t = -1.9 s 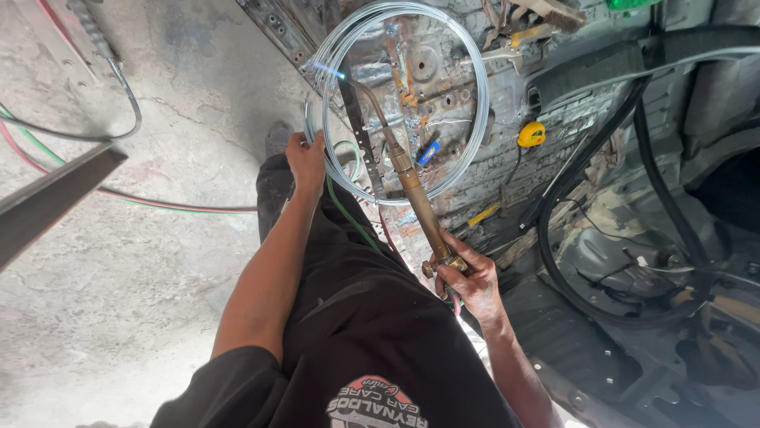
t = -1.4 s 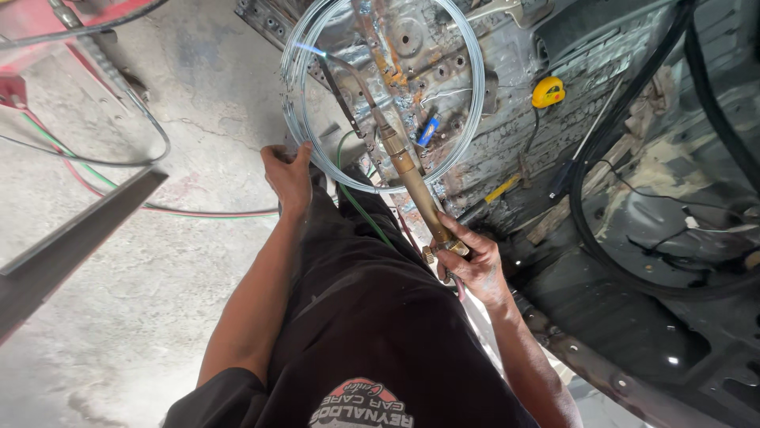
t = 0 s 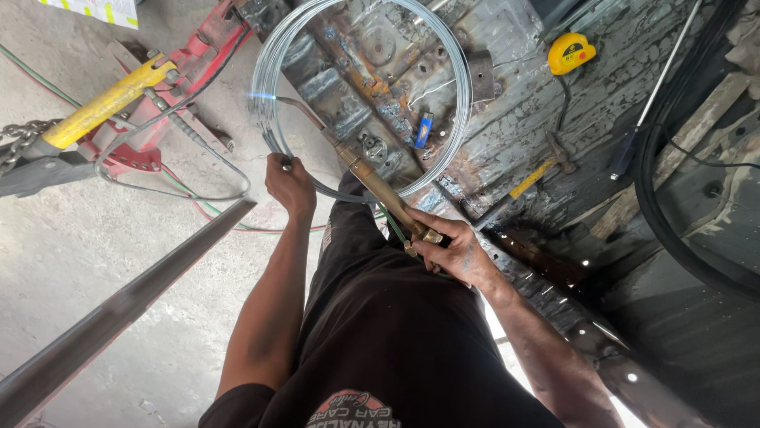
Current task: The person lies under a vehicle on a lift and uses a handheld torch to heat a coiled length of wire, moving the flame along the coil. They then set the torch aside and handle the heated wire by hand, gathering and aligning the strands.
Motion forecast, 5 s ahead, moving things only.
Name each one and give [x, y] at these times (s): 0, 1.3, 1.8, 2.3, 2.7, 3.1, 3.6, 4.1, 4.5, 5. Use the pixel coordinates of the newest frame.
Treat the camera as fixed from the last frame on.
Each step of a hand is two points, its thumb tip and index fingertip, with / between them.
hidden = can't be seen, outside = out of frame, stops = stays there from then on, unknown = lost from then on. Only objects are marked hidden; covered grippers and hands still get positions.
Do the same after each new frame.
coil of silver wire: [362, 95] [372, 99] [373, 98] [372, 99] [371, 98] [371, 98] [370, 100] [365, 109] [357, 122] [355, 124]
brass gas torch: [373, 181] [374, 182] [373, 181] [372, 181] [372, 181] [372, 181] [371, 182] [362, 191] [353, 203] [349, 204]
left hand: [294, 154]/[289, 157] [304, 150]/[302, 154] [304, 148]/[303, 154] [302, 148]/[300, 153] [301, 148]/[299, 152] [299, 146]/[295, 151] [295, 148]/[296, 157] [294, 159]/[292, 165] [281, 174]/[279, 181] [277, 179]/[275, 187]
right hand: [414, 248]/[408, 210] [410, 238]/[403, 204] [412, 237]/[404, 203] [409, 237]/[402, 204] [409, 237]/[402, 204] [409, 238]/[403, 205] [409, 238]/[403, 206] [399, 250]/[394, 219] [394, 270]/[388, 235] [393, 270]/[384, 236]

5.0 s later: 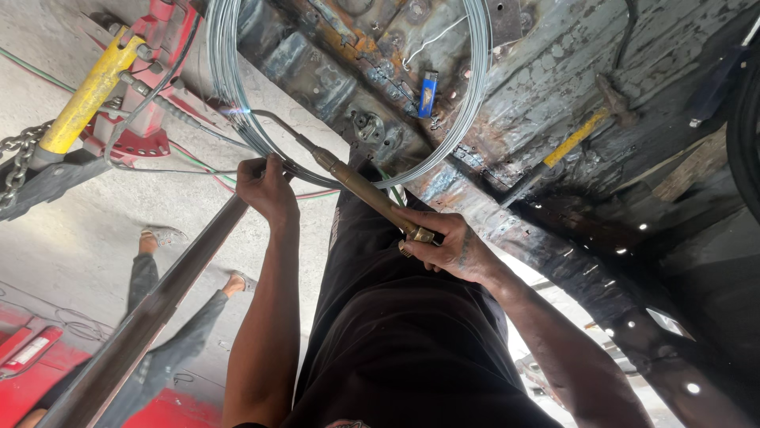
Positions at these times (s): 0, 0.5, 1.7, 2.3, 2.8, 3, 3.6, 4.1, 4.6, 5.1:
coil of silver wire: [349, 74] [356, 76] [362, 72] [371, 61] [379, 53] [374, 61] [363, 69] stops
brass gas torch: [349, 178] [352, 177] [356, 176] [384, 155] [386, 159] [377, 162] [358, 169] stops
left hand: [272, 153]/[272, 162] [277, 155]/[277, 164] [280, 151]/[281, 163] [292, 147]/[284, 152] [308, 130]/[302, 136] [303, 137]/[298, 140] [290, 141]/[286, 145] stops
right hand: [406, 248]/[394, 209] [408, 242]/[396, 205] [411, 240]/[400, 203] [446, 235]/[437, 194] [445, 237]/[436, 196] [435, 236]/[426, 196] [414, 231]/[403, 196] [412, 229]/[402, 195] stops

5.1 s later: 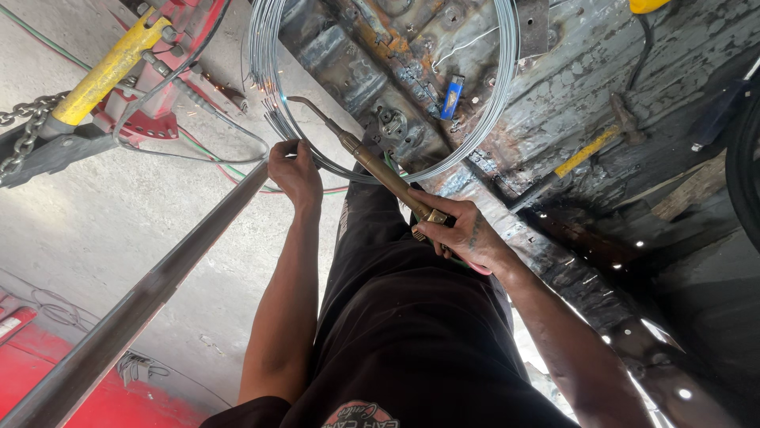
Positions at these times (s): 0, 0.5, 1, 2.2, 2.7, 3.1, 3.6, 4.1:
coil of silver wire: [384, 74] [384, 74] [384, 74] [380, 74] [388, 65] [400, 59] [416, 43] [416, 38]
brass gas torch: [373, 164] [372, 164] [372, 164] [378, 168] [389, 162] [412, 156] [450, 146] [481, 131]
left hand: [303, 140]/[300, 142] [302, 140]/[299, 144] [303, 140]/[302, 146] [313, 134]/[309, 139] [321, 132]/[319, 141] [323, 127]/[337, 133] [355, 111]/[365, 114] [362, 97]/[372, 95]
right hand: [419, 228]/[411, 192] [418, 227]/[410, 191] [419, 227]/[411, 193] [430, 234]/[420, 200] [443, 231]/[433, 194] [473, 232]/[463, 193] [522, 241]/[509, 191] [554, 244]/[547, 188]

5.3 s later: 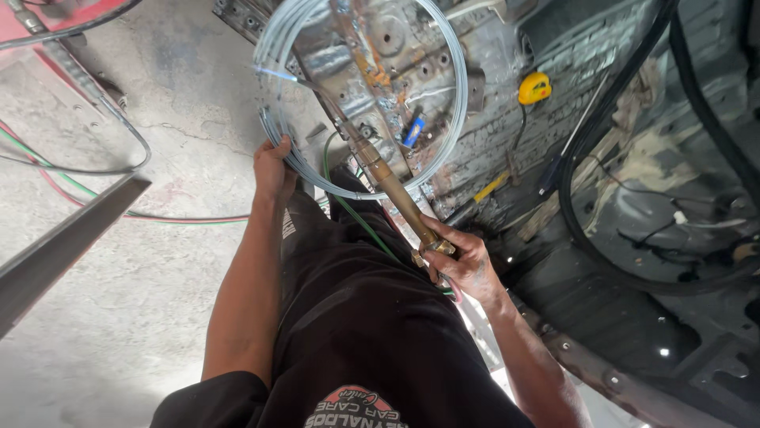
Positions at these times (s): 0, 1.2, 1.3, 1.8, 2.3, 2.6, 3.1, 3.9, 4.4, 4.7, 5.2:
coil of silver wire: [362, 92] [344, 103] [343, 103] [335, 101] [324, 97] [325, 94] [325, 95] stops
brass gas torch: [385, 176] [362, 183] [360, 182] [361, 180] [353, 180] [334, 171] [336, 174] stops
left hand: [287, 126]/[291, 125] [261, 144]/[244, 140] [259, 145]/[243, 141] [269, 154]/[267, 163] [235, 142]/[241, 151] [231, 142]/[239, 148] [235, 145]/[240, 150] [236, 147]/[241, 152] [251, 144]/[248, 157] [247, 146]/[250, 156] [258, 149]/[249, 151]
right hand: [429, 258]/[425, 220] [406, 262]/[401, 225] [404, 262]/[400, 226] [403, 259]/[398, 221] [396, 255]/[390, 218] [379, 241]/[370, 207] stops

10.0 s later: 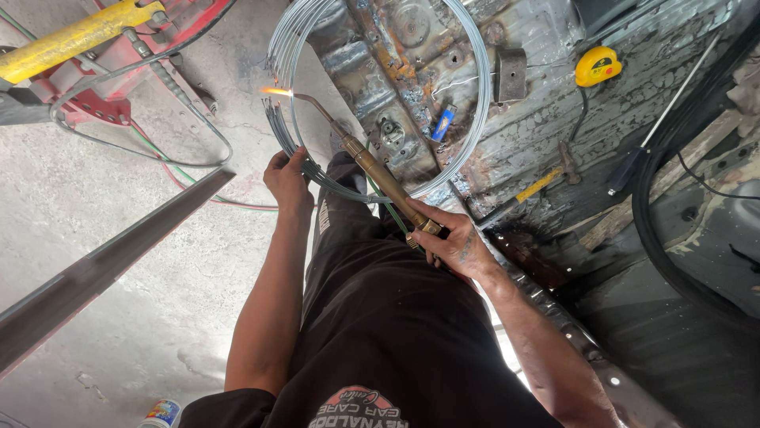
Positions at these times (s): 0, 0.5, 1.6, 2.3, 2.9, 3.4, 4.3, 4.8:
brass gas torch: [374, 169] [375, 169] [382, 171] [403, 168] [407, 163] stops
left hand: [302, 141]/[298, 144] [300, 142]/[299, 146] [309, 139]/[304, 144] [317, 131]/[317, 136] [322, 129]/[321, 130] stops
right hand: [413, 236]/[408, 200] [414, 238]/[409, 200] [421, 239]/[417, 203] [443, 240]/[439, 202] [447, 238]/[445, 199] stops

